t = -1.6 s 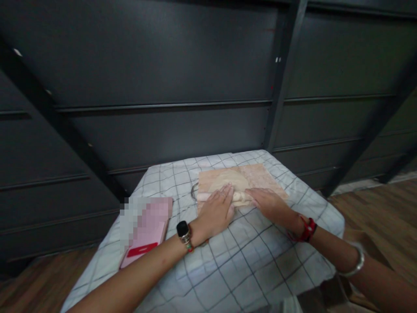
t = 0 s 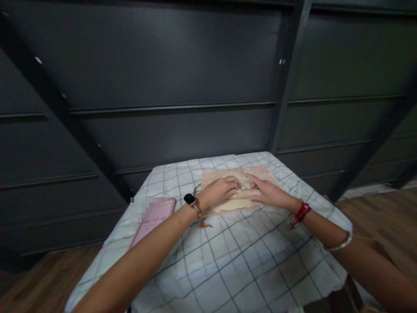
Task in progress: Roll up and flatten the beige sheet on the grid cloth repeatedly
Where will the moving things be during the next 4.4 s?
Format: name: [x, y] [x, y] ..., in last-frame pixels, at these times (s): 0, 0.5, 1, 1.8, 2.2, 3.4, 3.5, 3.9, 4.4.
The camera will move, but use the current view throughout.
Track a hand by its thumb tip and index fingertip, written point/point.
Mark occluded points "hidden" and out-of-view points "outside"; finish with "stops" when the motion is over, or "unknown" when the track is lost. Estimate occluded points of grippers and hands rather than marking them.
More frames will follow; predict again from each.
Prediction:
wooden rolling pin: [238, 194] [237, 191] [231, 187] [234, 185] [233, 184] [227, 177] [227, 177] [227, 177] [229, 182]
left hand: [239, 191]/[242, 191] [239, 187]/[239, 189] [235, 185]/[234, 184] [231, 177]/[232, 178] [233, 176]/[232, 178] unknown
right hand: [250, 199]/[244, 174] [248, 193]/[242, 172] [243, 189]/[236, 169] [245, 190]/[237, 170] [247, 187]/[240, 168] [235, 175]/[232, 173] [234, 173]/[230, 171] [233, 175]/[228, 171] [235, 178]/[230, 173]

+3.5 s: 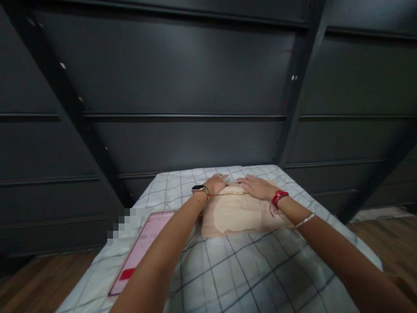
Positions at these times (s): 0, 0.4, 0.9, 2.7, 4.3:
wooden rolling pin: [234, 190] [234, 189] [235, 195] [241, 198] [238, 198]

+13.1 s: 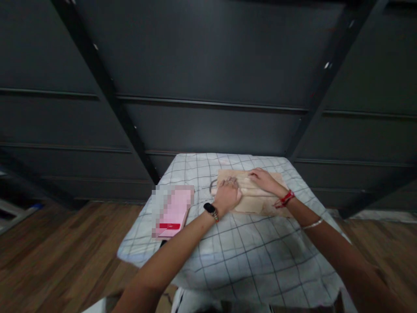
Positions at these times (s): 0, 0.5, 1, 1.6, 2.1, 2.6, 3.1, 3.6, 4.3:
wooden rolling pin: [246, 192] [250, 176] [245, 182] stops
left hand: [240, 190]/[238, 183] [239, 173]/[238, 169] [241, 173]/[243, 168] [240, 175]/[241, 166] [240, 175]/[241, 168] [242, 175]/[242, 168] [240, 171]/[240, 165] [239, 175]/[238, 166] [238, 175]/[237, 172]
right hand: [250, 179]/[247, 180] [257, 184]/[254, 177] [254, 180]/[249, 174] stops

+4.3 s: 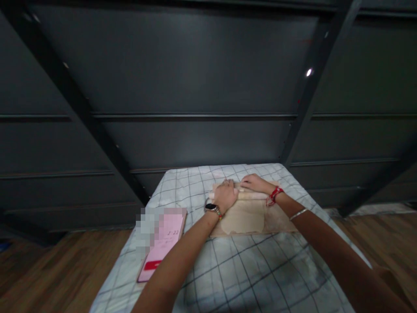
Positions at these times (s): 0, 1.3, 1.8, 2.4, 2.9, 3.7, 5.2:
left hand: [235, 189]/[233, 185] [234, 193]/[233, 190] [235, 199]/[235, 191] [235, 185]/[234, 182] [237, 185]/[237, 179] [236, 185]/[233, 182] [239, 187]/[237, 182]
right hand: [241, 186]/[242, 191] [243, 190]/[243, 192] [244, 192]/[243, 193] [245, 186]/[243, 181] [248, 189]/[241, 183] [246, 187]/[241, 178] unknown

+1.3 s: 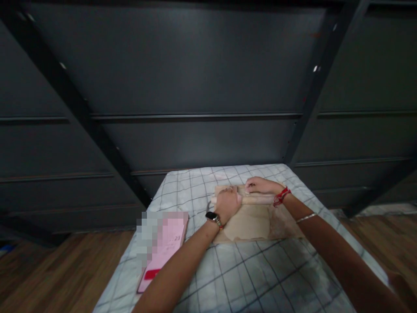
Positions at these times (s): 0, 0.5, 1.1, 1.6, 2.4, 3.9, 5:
left hand: [237, 195]/[237, 192] [239, 202]/[239, 193] [238, 187]/[237, 183] [241, 187]/[240, 181] [240, 187]/[236, 183] [243, 189]/[240, 183] [240, 192]/[239, 186]
right hand: [247, 192]/[246, 194] [248, 194]/[246, 195] [249, 188]/[246, 182] [251, 191]/[244, 184] [250, 188]/[244, 179] unknown

